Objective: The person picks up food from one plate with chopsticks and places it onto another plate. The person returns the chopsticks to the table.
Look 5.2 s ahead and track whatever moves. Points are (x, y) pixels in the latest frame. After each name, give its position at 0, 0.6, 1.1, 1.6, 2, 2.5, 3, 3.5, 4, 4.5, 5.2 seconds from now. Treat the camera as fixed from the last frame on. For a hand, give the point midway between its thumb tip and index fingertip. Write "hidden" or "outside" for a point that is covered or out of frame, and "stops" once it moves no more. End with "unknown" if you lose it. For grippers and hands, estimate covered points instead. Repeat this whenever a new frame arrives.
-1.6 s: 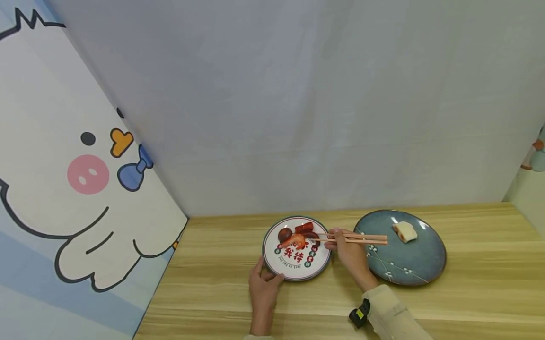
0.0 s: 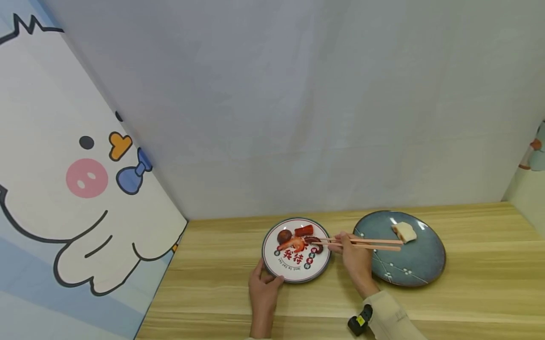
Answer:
pair of pink chopsticks: (355, 243) (360, 245) (364, 246) (367, 246) (370, 246) (372, 246) (377, 248) (381, 248) (385, 249) (390, 249) (396, 250)
dark red octopus tentacle: (315, 242) (316, 242) (317, 241) (318, 240) (319, 239) (320, 238) (322, 239) (326, 239) (330, 238) (336, 236) (342, 234)
right hand: (331, 230) (334, 231) (337, 230) (339, 230) (340, 230) (341, 229) (344, 230) (349, 229) (355, 229) (360, 228) (367, 228)

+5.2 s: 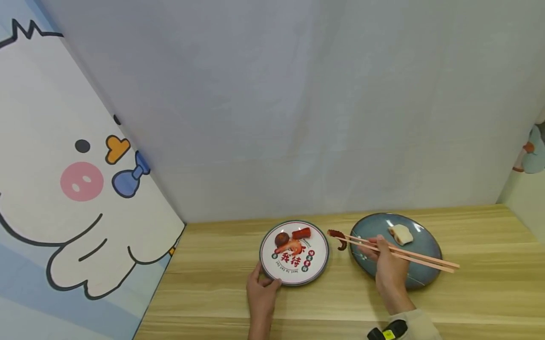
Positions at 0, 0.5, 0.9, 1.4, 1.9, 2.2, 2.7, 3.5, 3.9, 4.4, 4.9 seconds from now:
pair of pink chopsticks: (394, 251) (401, 252) (408, 251) (413, 252) (418, 253) (421, 253) (428, 253) (437, 254) (441, 254) (444, 254) (446, 254)
dark red octopus tentacle: (340, 236) (346, 235) (351, 233) (356, 232) (361, 232) (362, 232) (369, 230) (377, 229) (381, 229) (384, 229) (386, 230)
right hand: (365, 230) (372, 230) (377, 229) (382, 230) (387, 230) (389, 231) (396, 230) (403, 228) (408, 229) (412, 230) (416, 231)

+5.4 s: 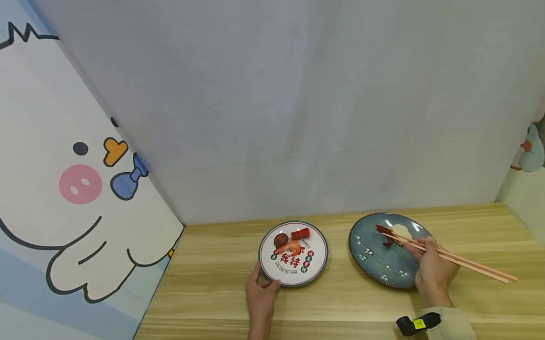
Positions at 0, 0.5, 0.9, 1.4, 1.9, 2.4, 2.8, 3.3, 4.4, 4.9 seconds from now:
pair of pink chopsticks: (445, 255) (446, 255) (443, 255) (441, 255) (439, 254) (442, 254) (444, 254) (438, 253) (425, 252) (414, 252)
right hand: (418, 232) (415, 233) (411, 233) (411, 232) (410, 232) (410, 231) (410, 229) (402, 227) (386, 226) (375, 227)

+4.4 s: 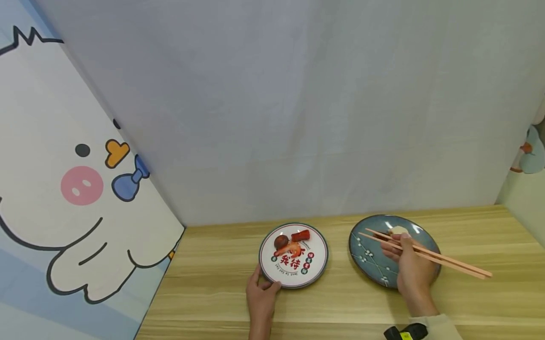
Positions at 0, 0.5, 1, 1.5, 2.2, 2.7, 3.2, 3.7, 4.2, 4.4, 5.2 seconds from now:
pair of pink chopsticks: (426, 254) (414, 253) (407, 254) (396, 255) (384, 254) (378, 254) (370, 251) (366, 249) (359, 247) (357, 245) (348, 240)
right hand: (386, 228) (376, 228) (368, 230) (358, 233) (349, 234) (345, 234) (339, 234) (336, 234) (332, 233) (330, 231) (324, 227)

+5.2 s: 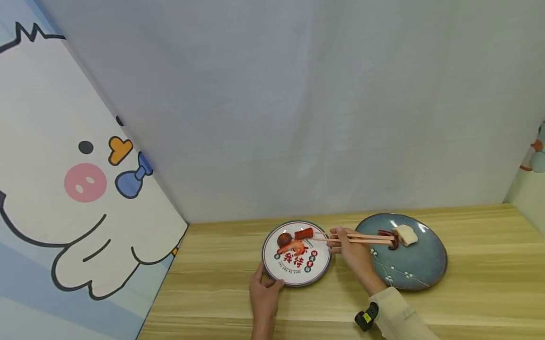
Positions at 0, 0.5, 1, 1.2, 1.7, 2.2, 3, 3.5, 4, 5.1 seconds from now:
pair of pink chopsticks: (353, 239) (348, 237) (345, 236) (342, 235) (341, 236) (341, 240) (338, 240) (345, 239) (352, 240) (358, 242)
red rectangular piece of meat: (304, 233) (304, 233) (304, 233) (304, 233) (305, 232) (309, 233) (311, 233) (313, 236) stops
right hand: (327, 225) (324, 227) (320, 226) (319, 226) (318, 227) (317, 230) (314, 232) (319, 230) (325, 230) (330, 230)

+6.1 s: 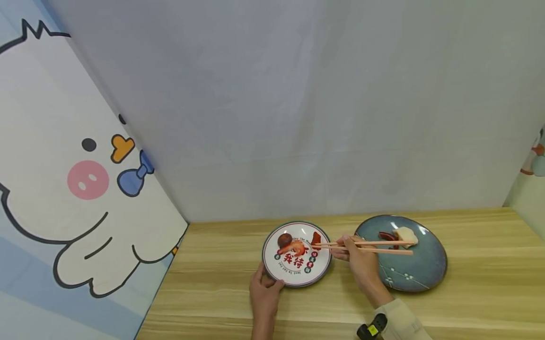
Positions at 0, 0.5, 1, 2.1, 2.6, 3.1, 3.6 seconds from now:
pair of pink chopsticks: (362, 246) (364, 248) (368, 249) (377, 251) (384, 251) (389, 251) (396, 250)
red rectangular piece of meat: (316, 241) (317, 242) (319, 243) (326, 242) (330, 241) (335, 239) (341, 238)
right hand: (333, 232) (336, 233) (337, 234) (344, 235) (349, 235) (354, 234) (360, 232)

